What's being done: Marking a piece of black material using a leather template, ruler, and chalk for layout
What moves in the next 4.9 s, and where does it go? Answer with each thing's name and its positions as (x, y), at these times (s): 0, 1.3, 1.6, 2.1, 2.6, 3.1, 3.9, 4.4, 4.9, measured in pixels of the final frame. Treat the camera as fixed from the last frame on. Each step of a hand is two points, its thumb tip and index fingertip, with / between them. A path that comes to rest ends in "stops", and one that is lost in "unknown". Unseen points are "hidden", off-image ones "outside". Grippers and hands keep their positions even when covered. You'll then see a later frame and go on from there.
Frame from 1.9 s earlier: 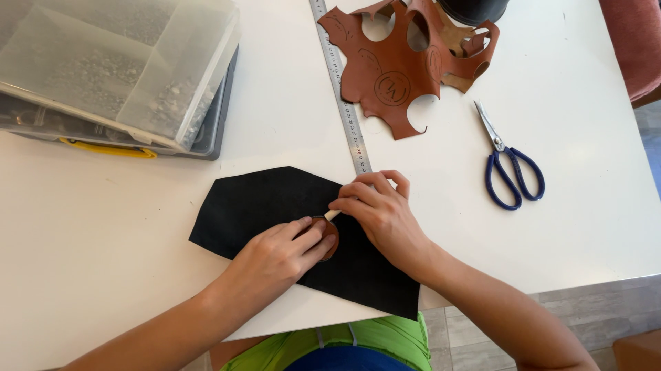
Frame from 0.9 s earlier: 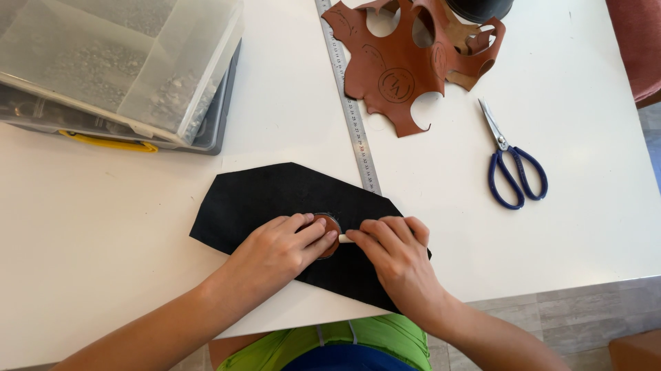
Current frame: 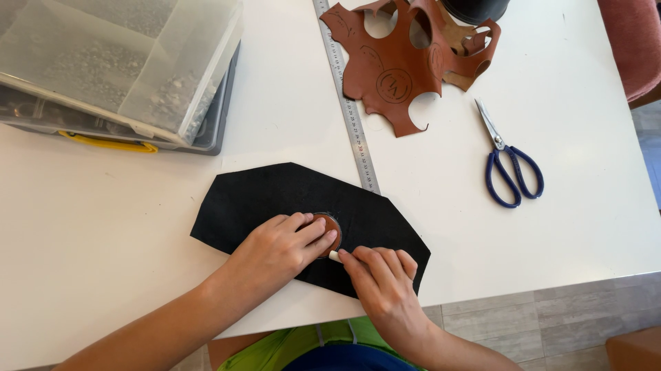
black leather piece: (310, 233) (309, 235) (309, 235) (293, 231) (246, 242) (284, 253) (332, 250) stops
white chalk stick: (339, 258) (455, 205) (455, 205) (450, 195) (485, 189) stops
steel ruler: (345, 95) (345, 95) (345, 95) (345, 95) (356, 112) (406, 202) (327, 211) (334, 206) (336, 200)
left hand: (314, 244)/(331, 232) (224, 269)/(207, 279) (307, 310)/(258, 269) (323, 322)/(332, 308) (214, 348)/(208, 306) (221, 342)/(231, 306) (271, 239)/(272, 219) (258, 221)/(262, 204) (253, 215)/(260, 202)
right hand: (353, 264)/(343, 253) (392, 231)/(392, 206) (383, 285)/(393, 258) (455, 204)/(451, 185) (363, 273)/(374, 218) (477, 293)/(472, 271) (442, 218)/(427, 204) (422, 211)/(419, 190) (421, 207)/(420, 187)

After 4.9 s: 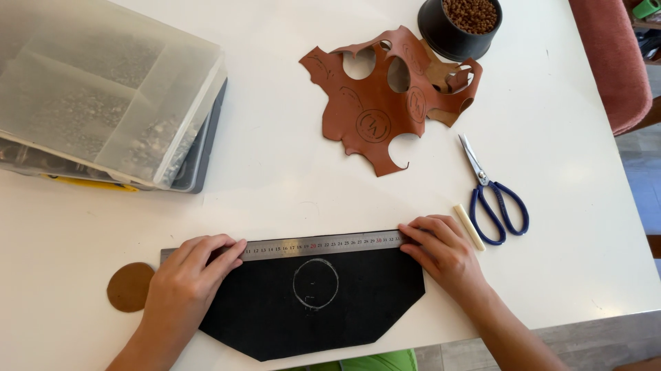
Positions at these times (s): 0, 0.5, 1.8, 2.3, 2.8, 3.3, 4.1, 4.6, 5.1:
left hand: (233, 254)/(240, 242) (237, 251)/(244, 237) (248, 276)/(240, 249) (248, 279)/(241, 250) (248, 280)/(242, 253) (261, 297)/(240, 255) (262, 300)/(240, 261) (242, 279)/(241, 256) (240, 282)/(240, 257)

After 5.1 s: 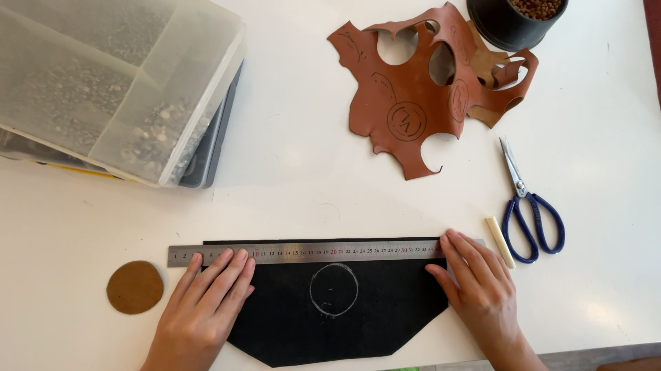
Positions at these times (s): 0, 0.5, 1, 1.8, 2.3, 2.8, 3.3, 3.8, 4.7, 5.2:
white chalk stick: (501, 242) (501, 242) (501, 242) (501, 242) (501, 242) (501, 242) (499, 240) (493, 248) (348, 283) (384, 283)
left hand: (251, 287)/(253, 262) (251, 288)/(253, 262) (252, 286)/(252, 263) (260, 306)/(240, 267) (261, 299)/(237, 264) (239, 292)/(236, 261) (296, 257)/(329, 258) (324, 255)/(335, 256) (322, 248)/(343, 255) (322, 249)/(340, 256)
right hand: (430, 261)/(442, 239) (430, 261)/(442, 241) (429, 262)/(442, 242) (404, 297)/(435, 258) (405, 298)/(435, 260) (445, 283)/(469, 254) (501, 239)/(510, 235) (489, 239)/(497, 244) (343, 280)/(350, 276) (379, 275)/(386, 275)

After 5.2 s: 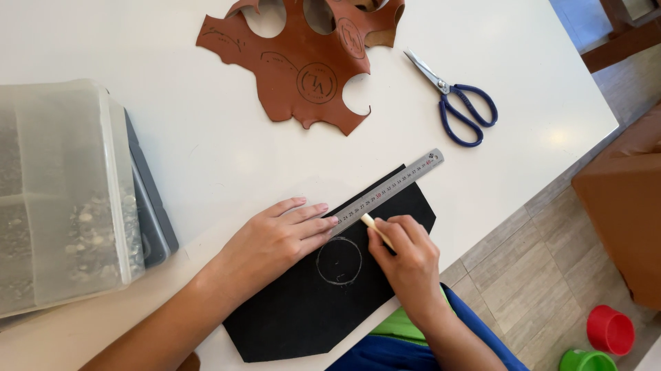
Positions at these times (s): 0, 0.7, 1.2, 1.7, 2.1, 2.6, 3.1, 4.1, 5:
white chalk stick: (378, 232) (430, 197) (375, 260) (354, 267) (335, 270) (334, 263) (300, 287) (221, 342) (407, 210)
left hand: (312, 236)/(331, 232) (320, 238)/(327, 234) (302, 235)/(328, 232) (263, 263)/(269, 267) (255, 262)/(266, 267) (259, 254)/(268, 262) (264, 256)/(268, 266) (265, 261)/(274, 267) (264, 285)/(261, 270)
right hand: (371, 228)/(376, 225) (424, 189)/(429, 190) (372, 254)/(373, 250) (347, 263)/(353, 264) (324, 264)/(336, 269) (326, 259)/(336, 264) (292, 283)/(299, 286) (214, 346)/(225, 345) (385, 221)/(387, 203)

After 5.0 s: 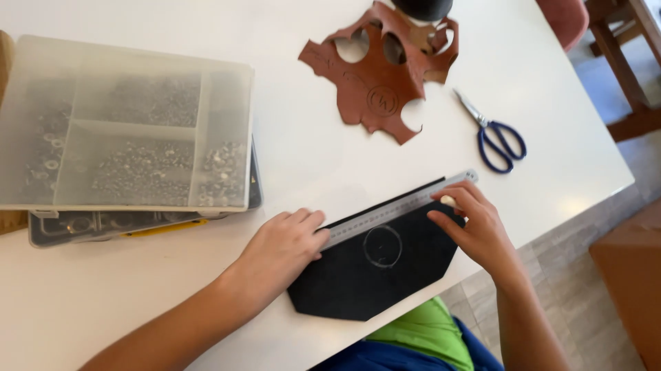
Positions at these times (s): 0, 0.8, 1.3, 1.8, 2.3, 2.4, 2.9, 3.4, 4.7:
white chalk stick: (452, 204) (441, 200) (452, 223) (452, 224) (459, 221) (459, 221) (458, 220) (474, 203) (470, 200)
steel ruler: (367, 221) (365, 228) (378, 238) (378, 240) (380, 239) (380, 239) (381, 237) (376, 230) (372, 233)
left hand: (314, 257)/(316, 243) (277, 271)/(282, 271) (286, 282)/(303, 270) (307, 278)/(307, 264) (301, 275)/(308, 264) (300, 275)/(308, 264) (299, 274)/(309, 263) (311, 269)/(307, 259) (334, 281)/(325, 264)
right hand: (432, 211)/(436, 196) (438, 202)/(437, 199) (442, 215)/(435, 205) (445, 216)/(432, 205) (444, 211)/(438, 202) (443, 211)/(437, 201) (444, 210)/(436, 199) (453, 202)/(456, 181) (473, 189)/(454, 179)

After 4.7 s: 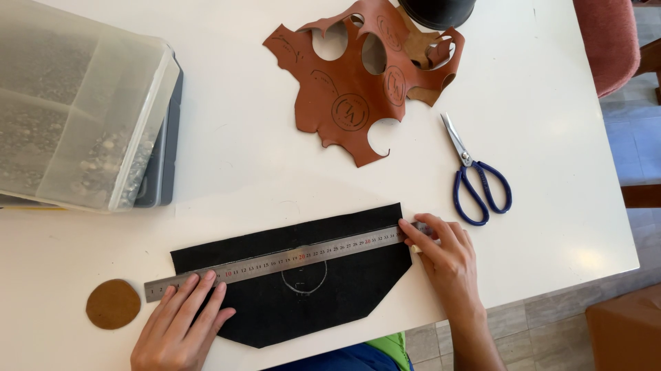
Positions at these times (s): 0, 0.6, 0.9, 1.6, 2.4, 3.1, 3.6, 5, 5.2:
white chalk stick: (417, 248) (415, 249) (419, 248) (430, 245) (196, 317) (209, 309) (268, 293) (346, 272) (344, 272)
steel ruler: (294, 259) (297, 259) (302, 256) (304, 250) (311, 248) stops
left hand: (232, 303)/(223, 284) (234, 307)/(222, 287) (234, 308)/(223, 286) (220, 300)/(221, 280) (205, 342)/(201, 260) (197, 347)/(199, 252) (200, 339)/(206, 263) (291, 264)/(317, 247) (304, 256)/(316, 248)
right hand: (427, 235)/(404, 221) (422, 235)/(402, 224) (419, 236)/(401, 226) (421, 234)/(418, 216) (196, 314)/(199, 317) (209, 308)/(212, 314) (263, 292)/(268, 295) (343, 264)/(343, 258) (344, 263)/(339, 257)

